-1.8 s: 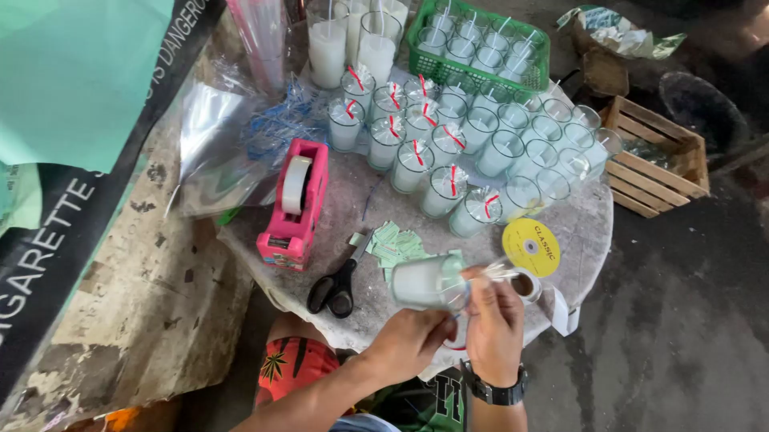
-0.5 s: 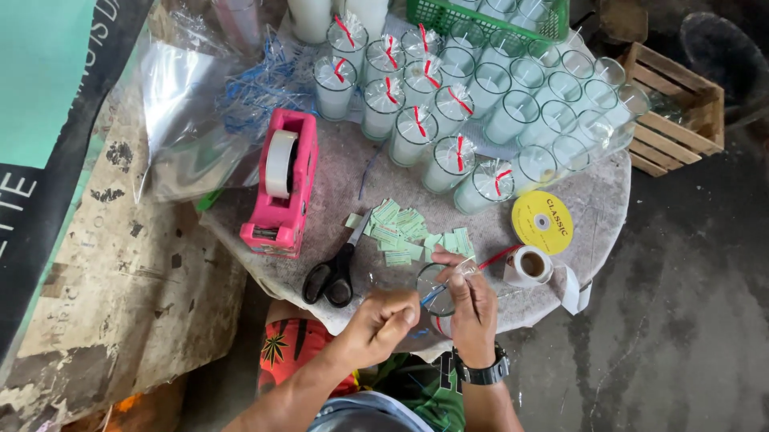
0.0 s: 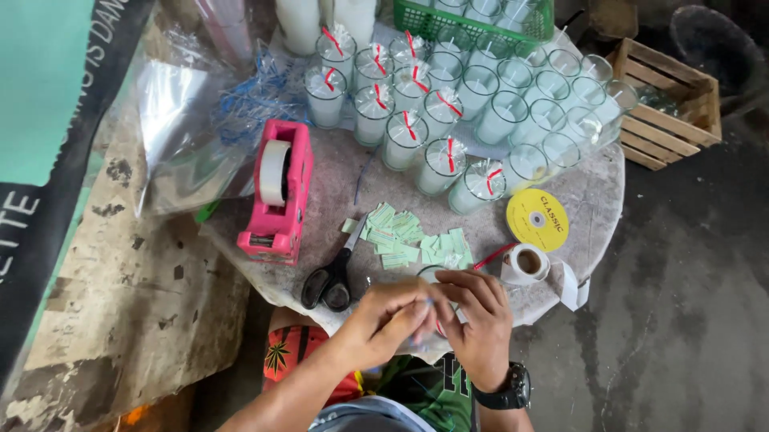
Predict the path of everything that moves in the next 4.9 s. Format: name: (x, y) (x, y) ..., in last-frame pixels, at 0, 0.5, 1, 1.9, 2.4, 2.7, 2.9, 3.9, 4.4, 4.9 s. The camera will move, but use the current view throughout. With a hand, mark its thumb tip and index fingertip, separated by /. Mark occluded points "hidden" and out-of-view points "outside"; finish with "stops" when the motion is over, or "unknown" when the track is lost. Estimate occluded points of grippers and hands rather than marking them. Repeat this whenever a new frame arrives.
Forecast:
blue string: (423, 314) (449, 265) (452, 270) (458, 270) (452, 283) (449, 287) (451, 296) (444, 297) (446, 292) (436, 321)
left hand: (428, 304)/(447, 321) (442, 281)/(442, 264) (435, 283)/(427, 281) (449, 283)/(442, 289) (449, 276)/(441, 284) (443, 271)/(430, 271) (432, 261)/(414, 257) (415, 257)/(396, 266) (442, 260)/(425, 265) (442, 308)/(443, 300)
right hand: (435, 296)/(436, 289) (442, 286)/(444, 289) (455, 282)/(451, 279) (469, 288)/(464, 280) (459, 303)/(458, 301) (478, 320)/(473, 330) (511, 334)/(496, 356) (524, 343)/(521, 330) (462, 350)/(444, 334) (450, 289)/(451, 297)

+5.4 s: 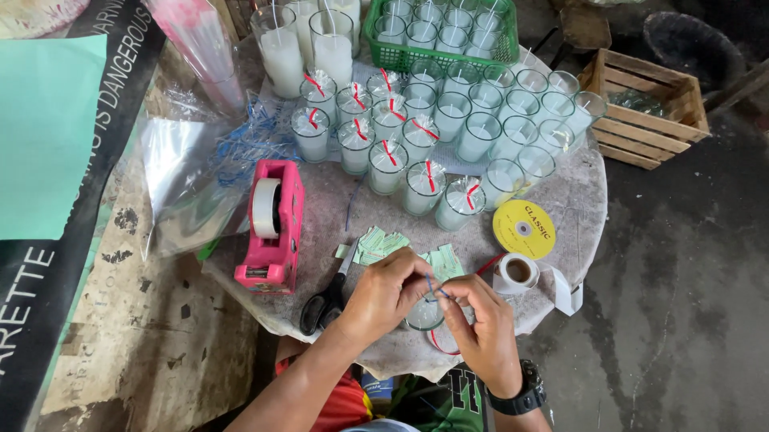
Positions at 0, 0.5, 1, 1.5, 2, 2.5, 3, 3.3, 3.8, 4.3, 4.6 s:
blue string: (435, 290) (438, 290) (433, 294) (431, 299) (428, 297) (411, 292) (381, 299) (463, 284) (469, 299) (590, 283) (515, 316)
black-handled scissors: (329, 295) (329, 295) (329, 295) (329, 295) (336, 286) (340, 281) (325, 304) (379, 373) (411, 366) (395, 369) (338, 284)
left hand: (432, 279)/(429, 277) (438, 284)/(431, 281) (428, 282)/(419, 291) (396, 273)/(383, 272) (390, 260)/(371, 263) (320, 307)/(334, 274) (333, 331)/(337, 294) (370, 428)/(392, 379) (408, 415)/(414, 374) (385, 361)/(395, 369) (323, 311)/(325, 291)
right hand: (443, 299)/(441, 300) (452, 299)/(446, 296) (441, 304)/(438, 290) (479, 325)/(469, 333) (470, 325)/(465, 339) (403, 316)/(412, 285) (393, 304)/(393, 304) (464, 293)/(448, 298) (482, 305)/(466, 316) (572, 309)/(582, 308) (506, 320)/(510, 310)

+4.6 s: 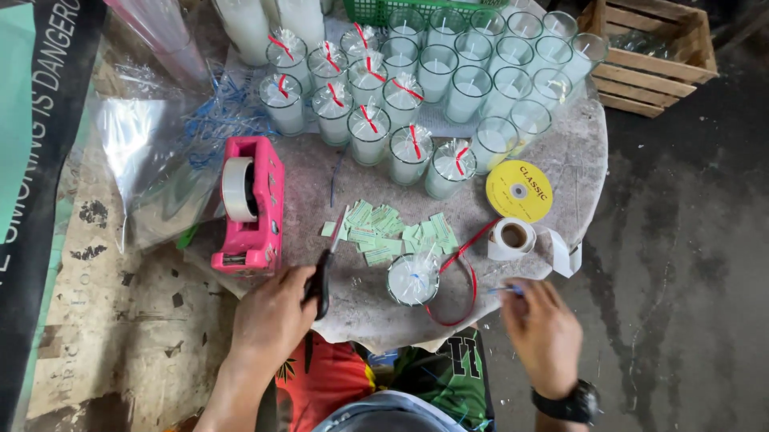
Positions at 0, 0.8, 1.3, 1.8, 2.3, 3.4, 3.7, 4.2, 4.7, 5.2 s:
blue string: (511, 289) (516, 350) hidden hidden hidden hidden hidden hidden hidden hidden
red ribbon: (469, 278) (458, 319) (426, 240) (418, 271) (418, 297) (419, 293) (414, 298) (420, 298) (418, 299) (409, 302)
yellow ribbon spool: (519, 191) (519, 191) (519, 191) (509, 202) stops
left hand: (312, 298)/(312, 277) (458, 334)/(450, 297) (406, 253)/(406, 250) (400, 276)/(393, 270) (417, 299)/(419, 297) (414, 287)/(415, 286) (415, 293)/(420, 297) (420, 283)/(415, 280) (410, 287)/(407, 290) (404, 304)/(394, 303)
right hand: (501, 294)/(505, 283) (460, 312)/(464, 317) (447, 222)/(444, 225) (447, 270)/(442, 269) (429, 306)/(431, 303) (437, 274)/(424, 278) (421, 296)/(418, 288) (434, 289)/(428, 286) (432, 300)/(428, 298) (426, 298)/(428, 299)

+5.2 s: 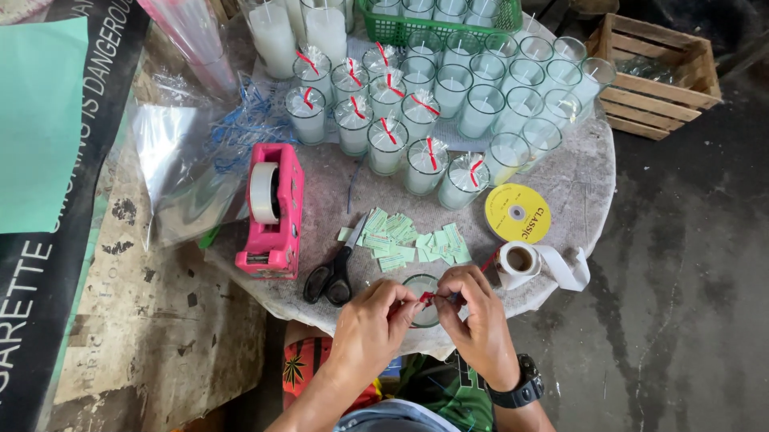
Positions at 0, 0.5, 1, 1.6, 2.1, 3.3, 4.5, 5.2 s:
black-handled scissors: (335, 269) (335, 269) (335, 269) (335, 269) (335, 269) (335, 269) (411, 369) (423, 336)
red ribbon: (427, 299) (424, 309) (421, 303) (441, 282) (427, 294) (424, 316) (453, 293) (455, 294)
left hand: (418, 304)/(409, 302) (407, 338)/(398, 341) (406, 321)/(394, 321) (428, 285)/(422, 284) (423, 288)/(424, 287) (423, 340)/(414, 341) (417, 413)/(426, 383) (430, 375)/(436, 346)
right hand: (440, 298)/(443, 299) (443, 291)/(445, 286) (425, 304)/(428, 283) (450, 292)/(446, 273) (432, 296)/(432, 293) (422, 276)/(423, 278) (462, 303)/(456, 306) (465, 303)/(463, 313)

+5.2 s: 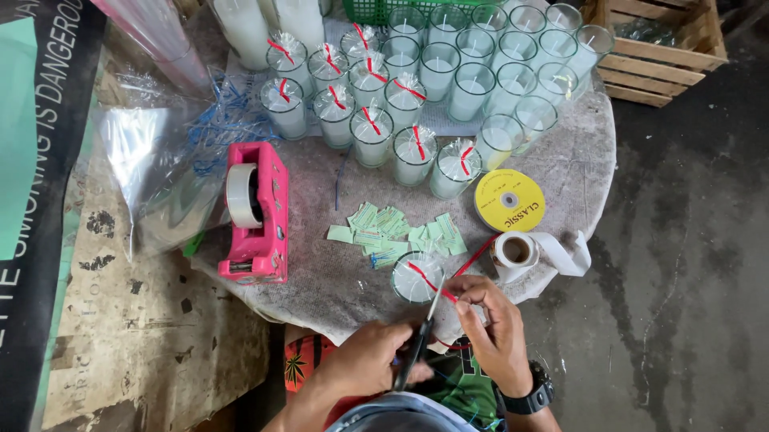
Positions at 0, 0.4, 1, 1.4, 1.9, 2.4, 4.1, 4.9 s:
glass candle wrapped in cellophane: (417, 277) (417, 277) (419, 287) (422, 291) (423, 282) (468, 148) (446, 123) (446, 123)
black-handled scissors: (421, 336) (376, 333) (386, 273) (393, 274) (335, 279) (316, 274) (326, 261) (326, 261)
left hand: (430, 377)/(435, 346) (382, 358)/(388, 299) (351, 277)/(372, 252) (361, 278)/(370, 262) (330, 309)/(330, 269) (341, 292)/(311, 261) (203, 76)/(201, 81) outside
right hand: (461, 303)/(460, 312) (438, 279)/(435, 243) (433, 276)/(439, 276) (442, 270)/(443, 272) (455, 318)/(452, 255) (454, 177)/(480, 90) unknown

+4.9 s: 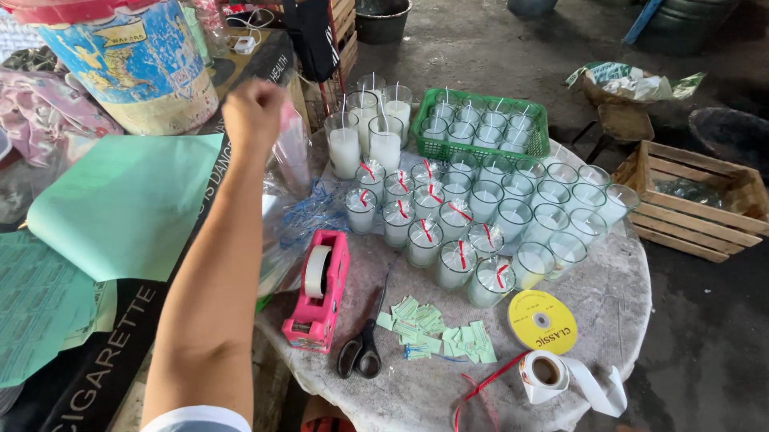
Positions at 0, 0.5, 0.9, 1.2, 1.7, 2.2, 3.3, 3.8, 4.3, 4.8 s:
white candle in glass: (530, 265) (530, 265) (537, 262) (516, 327) (443, 371) (438, 372) (438, 372) (443, 376) (441, 371) (435, 370)
clear cellophane sheet: (280, 126) (301, 245) (295, 326) (327, 333) (416, 360) (334, 301) (436, 376) (448, 385) stops
left hand: (277, 96)/(282, 95) (299, 268)/(307, 285) (280, 354)/(297, 353) (310, 355)/(317, 372) (428, 365)/(419, 347) (334, 320)/(343, 325) (375, 355)/(382, 329) (415, 394)/(428, 357) (429, 401)/(436, 346) (442, 384)/(440, 351)

